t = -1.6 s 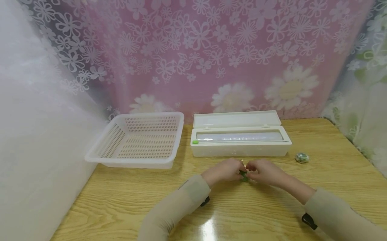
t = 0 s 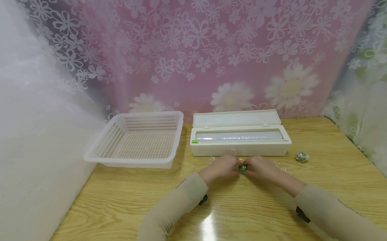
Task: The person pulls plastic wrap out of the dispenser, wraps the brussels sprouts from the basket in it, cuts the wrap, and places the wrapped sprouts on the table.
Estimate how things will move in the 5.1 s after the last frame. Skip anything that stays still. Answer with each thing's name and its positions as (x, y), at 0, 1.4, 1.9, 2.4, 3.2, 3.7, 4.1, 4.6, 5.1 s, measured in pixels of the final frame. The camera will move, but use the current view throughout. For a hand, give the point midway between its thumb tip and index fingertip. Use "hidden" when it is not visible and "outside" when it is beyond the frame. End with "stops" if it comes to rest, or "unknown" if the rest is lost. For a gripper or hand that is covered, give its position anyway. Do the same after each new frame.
green brussels sprout: (242, 169) (242, 161) (244, 160) (243, 160) (232, 131) (229, 132) (228, 135) (226, 136) (222, 136)
clear plastic wrap sheet: (242, 165) (243, 160) (244, 159) (242, 158) (231, 127) (230, 132) (229, 137) (227, 137) (225, 144)
left hand: (243, 171) (243, 164) (245, 163) (242, 152) (223, 129) (228, 131) (227, 135) (230, 135) (224, 132)
right hand: (247, 170) (251, 166) (251, 164) (249, 162) (236, 132) (234, 133) (234, 134) (234, 138) (230, 138)

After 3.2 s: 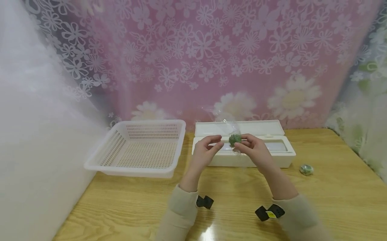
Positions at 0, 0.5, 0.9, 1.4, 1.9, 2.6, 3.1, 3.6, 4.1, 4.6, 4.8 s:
green brussels sprout: (235, 140) (232, 141) (230, 144) (229, 145) (225, 145) (229, 145) stops
clear plastic wrap sheet: (233, 136) (232, 141) (232, 146) (230, 146) (228, 154) (231, 152) (228, 141) (232, 137) (230, 129) (236, 131) (235, 130)
left hand: (225, 138) (230, 141) (230, 145) (232, 145) (227, 142) (231, 144) (231, 143) (234, 142) (234, 144) stops
right hand: (239, 141) (237, 142) (237, 143) (237, 147) (233, 147) (235, 153) (240, 149) (236, 152) (241, 148) stops

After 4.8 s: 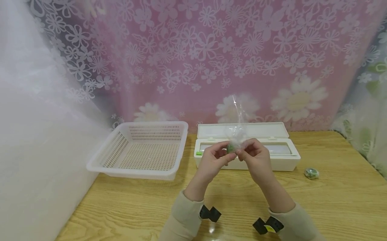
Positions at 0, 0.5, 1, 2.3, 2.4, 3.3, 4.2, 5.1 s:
clear plastic wrap sheet: (237, 133) (236, 131) (232, 133) (241, 138) (242, 136) (251, 147) (245, 144) (237, 140)

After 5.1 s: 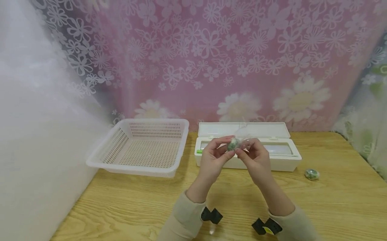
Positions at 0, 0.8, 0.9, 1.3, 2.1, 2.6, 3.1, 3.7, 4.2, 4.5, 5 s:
green brussels sprout: (233, 145) (234, 147) (233, 148) (236, 146) (233, 148) (232, 147) (231, 147) (229, 146) (232, 150) (231, 153) (231, 150)
clear plastic wrap sheet: (239, 140) (236, 144) (235, 145) (236, 145) (233, 148) (232, 147) (231, 147) (229, 146) (232, 150) (231, 153) (231, 150)

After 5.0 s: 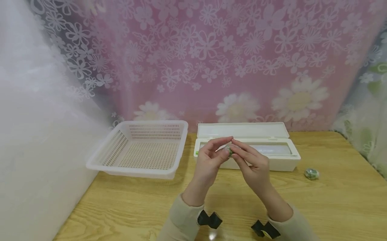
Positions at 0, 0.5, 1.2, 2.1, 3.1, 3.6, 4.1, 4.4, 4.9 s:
right hand: (236, 151) (234, 148) (236, 148) (231, 151) (230, 152) (232, 151) (231, 151) (237, 151) (243, 146)

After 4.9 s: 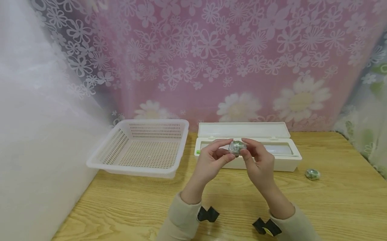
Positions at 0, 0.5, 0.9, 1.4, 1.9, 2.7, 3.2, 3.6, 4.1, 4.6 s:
green brussels sprout: (237, 148) (233, 148) (232, 148) (230, 145) (232, 144) (230, 148) (229, 147) (230, 151) (230, 146) (230, 145)
clear plastic wrap sheet: (237, 148) (233, 148) (232, 148) (230, 145) (232, 144) (230, 148) (229, 147) (230, 151) (230, 146) (230, 145)
left hand: (237, 148) (234, 147) (234, 148) (232, 144) (232, 145) (233, 147) (234, 145) (236, 149) (231, 144) (231, 142)
right hand: (245, 146) (240, 148) (239, 149) (238, 146) (238, 144) (236, 149) (236, 148) (236, 151) (236, 147) (236, 146)

